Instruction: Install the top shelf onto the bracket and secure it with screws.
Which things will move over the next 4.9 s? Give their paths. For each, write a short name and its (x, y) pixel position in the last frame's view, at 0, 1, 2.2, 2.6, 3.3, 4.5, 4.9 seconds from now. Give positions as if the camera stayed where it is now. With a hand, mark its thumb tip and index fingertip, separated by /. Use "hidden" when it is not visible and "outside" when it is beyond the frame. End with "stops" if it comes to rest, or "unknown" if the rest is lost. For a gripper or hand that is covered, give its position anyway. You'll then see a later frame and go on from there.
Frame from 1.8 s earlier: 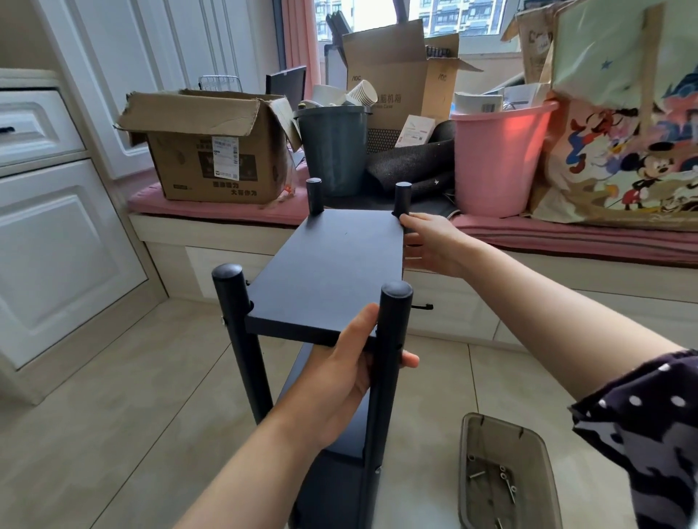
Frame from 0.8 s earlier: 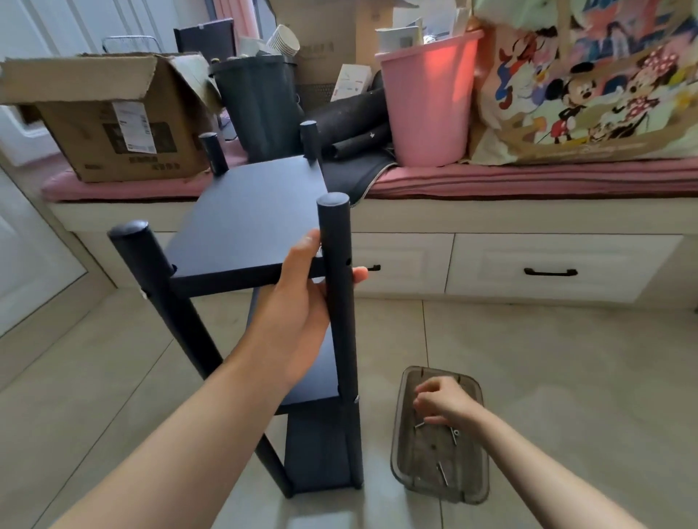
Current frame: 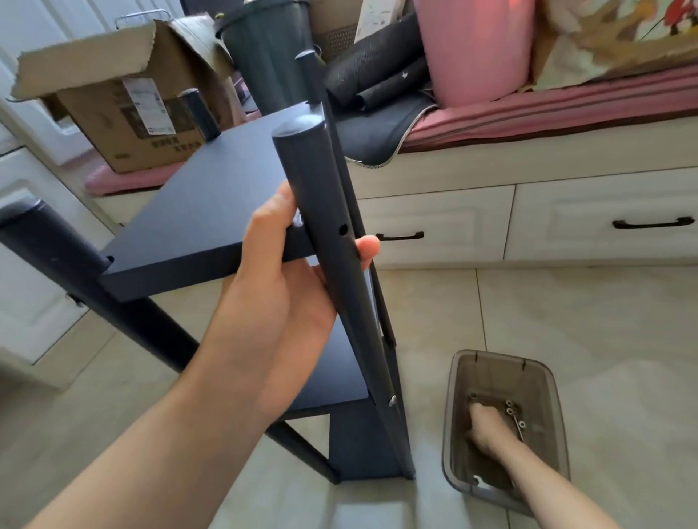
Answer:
black three-tier shelf rack: (278, 300) (324, 314) (314, 308) (316, 308) (316, 308) (318, 304) (320, 302)
silver screw: hidden (413, 348) (321, 266) (324, 218) (265, 85) (310, 117) (300, 90)
left hand: (296, 187)/(331, 220) (261, 197)/(326, 195) (206, 224)/(268, 219) (53, 270)/(93, 290) (156, 85)/(184, 148) (196, 83)/(204, 112) (165, 81)/(193, 115)
right hand: (470, 429)/(471, 420) (426, 346)/(422, 349) (343, 227)/(319, 262) (337, 211)/(332, 219) (274, 73)/(267, 82) (307, 83)/(312, 73) (307, 75)/(304, 76)

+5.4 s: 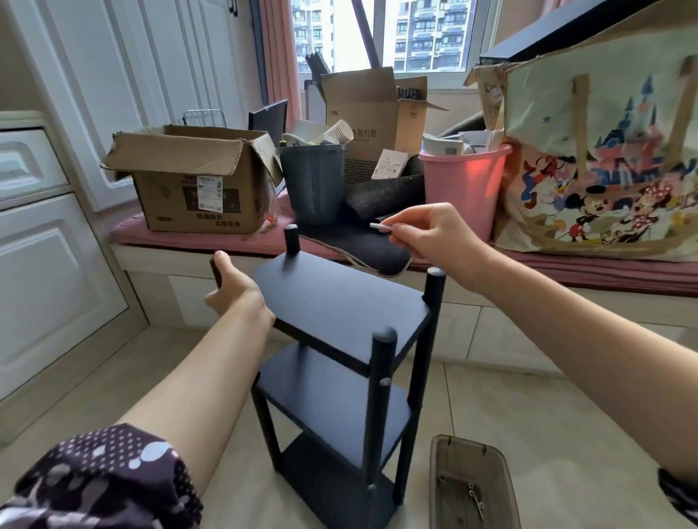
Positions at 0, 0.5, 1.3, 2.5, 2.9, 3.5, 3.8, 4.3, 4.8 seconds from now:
black three-tier shelf rack: (336, 382) (349, 409) (344, 428) (338, 433) (340, 433) (346, 430) (348, 415) (354, 418) (356, 412)
silver screw: (381, 227) (327, 326) (268, 321) (277, 318) (274, 321) (273, 324) (293, 318) (330, 300) (415, 304)
left hand: (224, 250)/(234, 282) (216, 326)/(231, 339) (229, 321)/(243, 332) (213, 322)/(268, 355) (227, 332)/(271, 322) (254, 343)/(266, 326) (272, 352)/(274, 333) (308, 324)/(306, 362) (341, 344)/(349, 365)
right hand: (395, 227)/(380, 227) (343, 333)/(328, 346) (306, 355)/(290, 358) (301, 337)/(295, 352) (294, 335)/(293, 348) (295, 336)/(292, 345) (296, 333)/(295, 318) (342, 347)/(322, 296) (415, 340)/(396, 310)

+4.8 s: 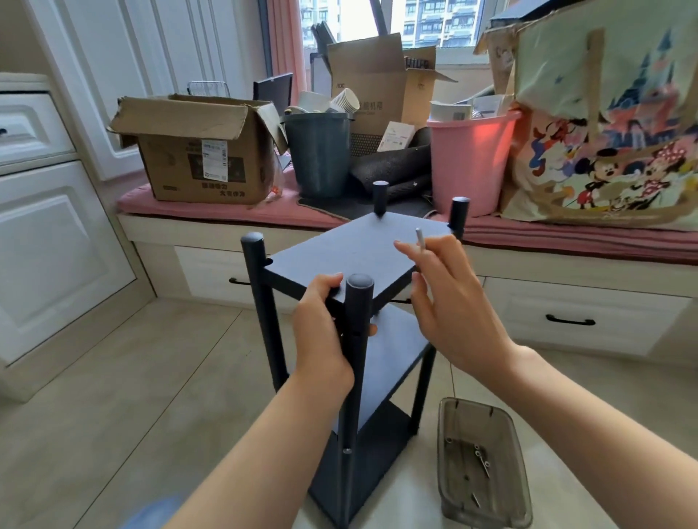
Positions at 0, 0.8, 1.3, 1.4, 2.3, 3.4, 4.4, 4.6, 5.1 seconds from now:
silver screw: (420, 238) (466, 284) (459, 314) (458, 315) (450, 318) hidden hidden hidden (447, 317)
left hand: (346, 276)/(353, 294) (428, 278)/(438, 291) (427, 280)/(429, 283) (425, 280)/(440, 286) (416, 280)/(432, 298) (410, 294)/(414, 302) (403, 280)/(412, 285) (409, 286)/(413, 282) (415, 308)/(411, 296)
right hand: (419, 273)/(401, 245) (476, 296)/(462, 279) (473, 314)/(471, 313) (472, 318)/(470, 315) (448, 328)/(453, 312) (433, 301)/(430, 259) (423, 309)/(429, 270) (433, 315)/(423, 284) (447, 330)/(450, 313)

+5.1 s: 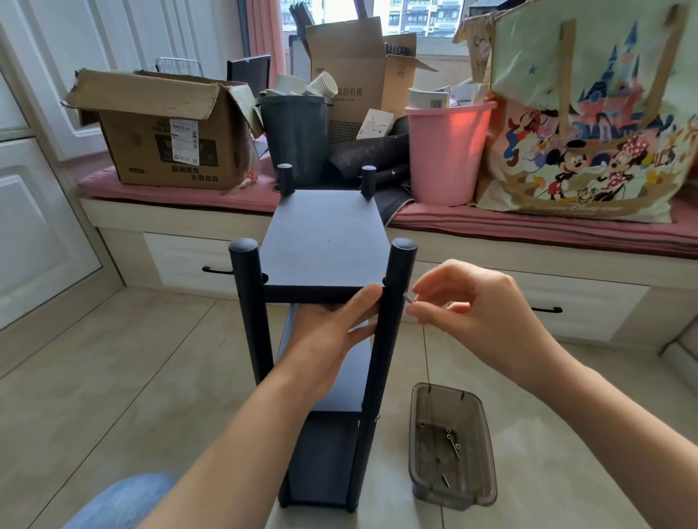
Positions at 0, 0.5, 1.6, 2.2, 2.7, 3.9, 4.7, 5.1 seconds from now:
right hand: (409, 310)/(413, 292) (414, 306)/(412, 299) (410, 305)/(410, 299) (402, 300)/(411, 296) (407, 298)/(408, 298) (400, 297)/(392, 220) (397, 300)/(388, 221) (398, 299)/(401, 223)

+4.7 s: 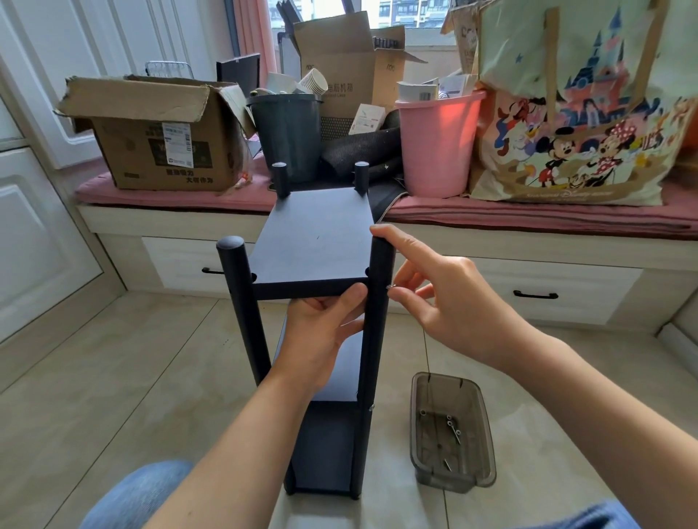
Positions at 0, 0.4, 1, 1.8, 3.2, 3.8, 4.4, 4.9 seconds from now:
left hand: (361, 284)/(367, 262) (364, 283)/(365, 265) (369, 264)/(379, 272) (360, 256)/(368, 261) (361, 283)/(362, 267) (365, 287)/(363, 302) (396, 287)/(366, 248) (393, 280)/(373, 232)
right hand: (386, 290)/(373, 215) (387, 289)/(385, 216) (384, 287)/(376, 221) (383, 289)/(378, 218) (382, 292)/(378, 221) (384, 282)/(377, 220) (397, 253)/(383, 221) (352, 226)/(342, 248)

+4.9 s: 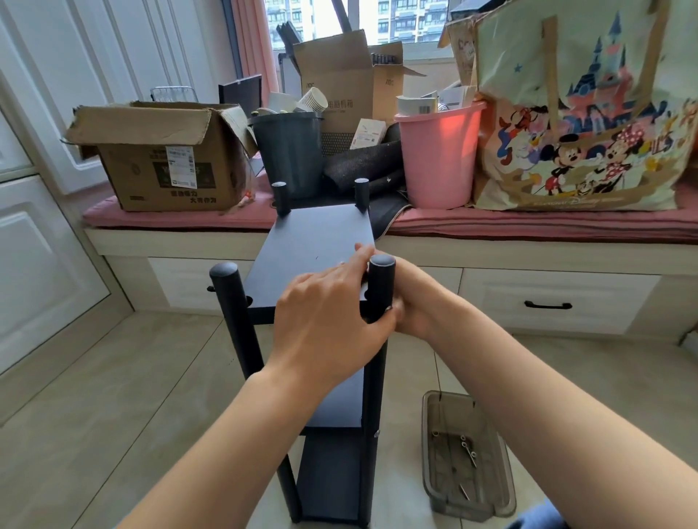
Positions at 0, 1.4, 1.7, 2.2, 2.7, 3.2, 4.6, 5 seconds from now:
black three-tier shelf rack: (314, 354) (340, 342) (358, 326) (380, 315) stops
silver screw: hidden hidden hidden (400, 283) (403, 283) (404, 283) (409, 282) (417, 281)
translucent gray plastic hardware tub: (467, 455) (467, 455) (467, 455) (467, 455) (442, 465) (436, 469) (435, 475) (435, 475)
left hand: (395, 304)/(373, 255) (414, 286)/(385, 239) (410, 273)/(381, 229) (413, 271)/(383, 227) (415, 267)/(386, 227) (413, 267)/(388, 226) (419, 268)/(397, 224) (427, 269)/(402, 226)
right hand: (352, 247)/(341, 271) (461, 352)/(452, 359) (462, 407)/(457, 411) (464, 450)/(456, 450) (436, 455)/(426, 450) (430, 457)/(420, 455) (423, 448)/(421, 455) (428, 448)/(422, 443)

